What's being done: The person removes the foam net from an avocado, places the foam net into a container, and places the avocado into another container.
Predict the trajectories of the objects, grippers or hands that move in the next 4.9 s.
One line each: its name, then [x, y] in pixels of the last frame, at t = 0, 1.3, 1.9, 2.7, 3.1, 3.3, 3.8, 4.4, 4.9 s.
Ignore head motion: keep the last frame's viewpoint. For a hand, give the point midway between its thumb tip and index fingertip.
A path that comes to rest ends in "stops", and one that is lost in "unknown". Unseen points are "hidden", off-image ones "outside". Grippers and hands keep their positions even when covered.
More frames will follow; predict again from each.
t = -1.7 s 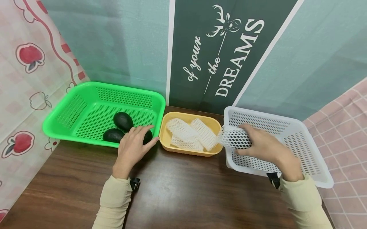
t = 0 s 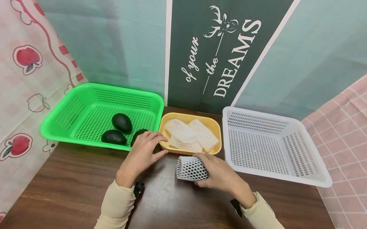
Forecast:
dark avocado: [196, 169] [193, 173] [194, 173] [192, 171] [191, 171] [190, 171] [185, 169] [173, 157] [160, 145]
white foam net: [192, 169] [192, 173] [195, 173] [196, 171] [196, 171] [197, 171] [198, 170] [196, 164] [193, 150]
left hand: [169, 147] [184, 177] [191, 172] [191, 172] [192, 172] [192, 172] [190, 171] [175, 160] [160, 148]
right hand: [198, 170] [201, 174] [202, 176] [202, 177] [201, 176] [202, 177] [204, 174] [202, 167] [204, 155]

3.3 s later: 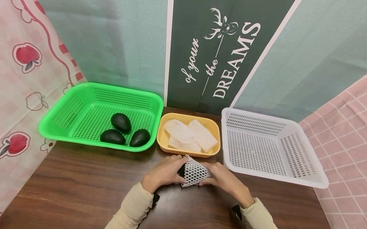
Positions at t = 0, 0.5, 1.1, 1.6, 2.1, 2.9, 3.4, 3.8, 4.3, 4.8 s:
dark avocado: [189, 171] [184, 169] [173, 157] [159, 145] [141, 137] [122, 132] [116, 131] [106, 127] [97, 126] [97, 124]
white foam net: [196, 171] [197, 170] [195, 164] [192, 151] [186, 133] [175, 135] stops
left hand: [191, 173] [189, 171] [174, 160] [159, 149] [141, 139] [121, 133] [116, 131] [106, 128] [99, 128] [96, 125]
right hand: [201, 177] [203, 174] [201, 167] [203, 156] [197, 139] [186, 139] [189, 146] [187, 138] [191, 134] [192, 135]

